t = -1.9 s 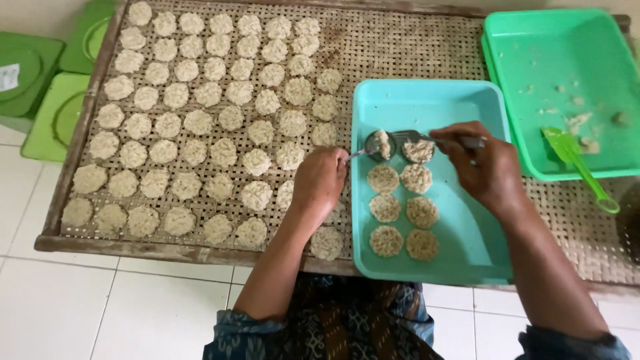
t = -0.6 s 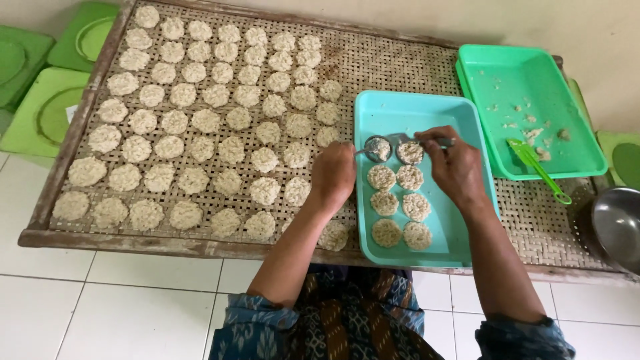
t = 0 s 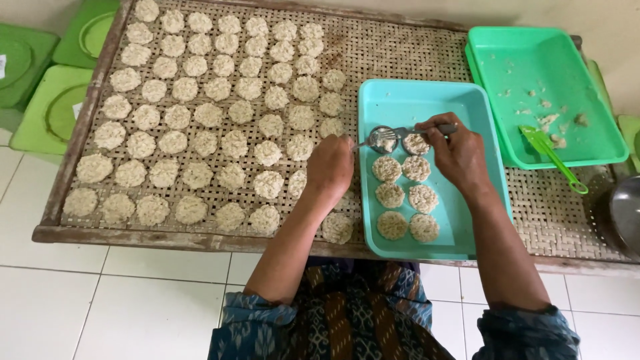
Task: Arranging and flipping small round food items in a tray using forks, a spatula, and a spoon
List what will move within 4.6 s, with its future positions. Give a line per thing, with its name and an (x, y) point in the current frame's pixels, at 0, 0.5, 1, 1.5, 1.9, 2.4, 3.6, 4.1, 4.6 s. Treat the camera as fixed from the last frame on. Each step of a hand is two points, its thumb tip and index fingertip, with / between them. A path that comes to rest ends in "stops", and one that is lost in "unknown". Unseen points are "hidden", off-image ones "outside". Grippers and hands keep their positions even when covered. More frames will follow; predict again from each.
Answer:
metal fork: (414, 131) (439, 137) (420, 129) (440, 133) (426, 134) (428, 130) (425, 125) (424, 131) (420, 135)
right hand: (430, 130)/(422, 126) (454, 134)/(448, 132) (443, 126)/(436, 123) (450, 134)/(442, 130) (448, 134)/(440, 130) (443, 132)/(437, 128) (438, 127)/(432, 121) (441, 131)/(432, 127) (432, 134)/(426, 132)

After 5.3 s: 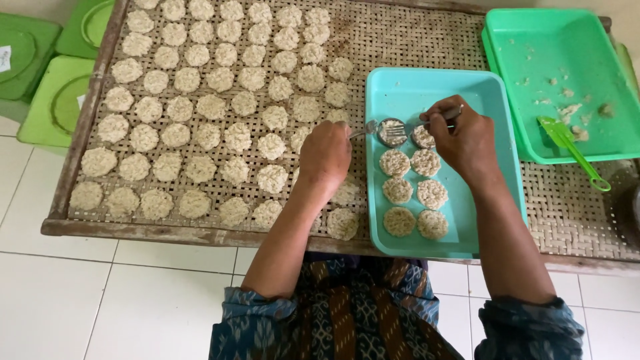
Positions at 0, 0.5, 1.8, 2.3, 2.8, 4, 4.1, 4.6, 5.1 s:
metal fork: (422, 122) (423, 112) (437, 122) (436, 126) (428, 127) (417, 120) (419, 119) (422, 118) (416, 119)
small metal spoon: (358, 133) (364, 136) (379, 143) (372, 140) (367, 136) (367, 133) (366, 133) (367, 131) (362, 125)
left hand: (346, 141)/(346, 143) (356, 149)/(356, 151) (366, 150)/(367, 149) (361, 145)/(361, 150) (355, 136)/(354, 144) (354, 138)/(352, 142) (353, 138)/(351, 141) (358, 145)/(359, 149) (347, 132)/(348, 134)
right hand: (435, 120)/(432, 118) (436, 113)/(431, 109) (450, 121)/(445, 118) (448, 125)/(440, 121) (444, 130)/(437, 125) (427, 121)/(420, 115) (431, 118)/(424, 112) (436, 119)/(427, 113) (431, 122)/(422, 115)

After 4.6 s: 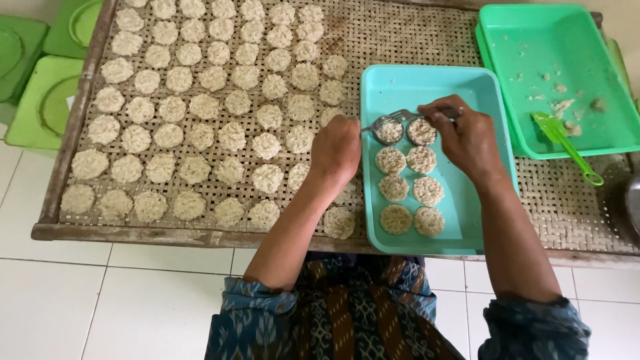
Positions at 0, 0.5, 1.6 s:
left hand: (356, 142)/(357, 147) (345, 130)/(345, 132) (358, 138)/(362, 147)
right hand: (434, 115)/(425, 110) (429, 119)/(420, 112) (441, 116)/(437, 114)

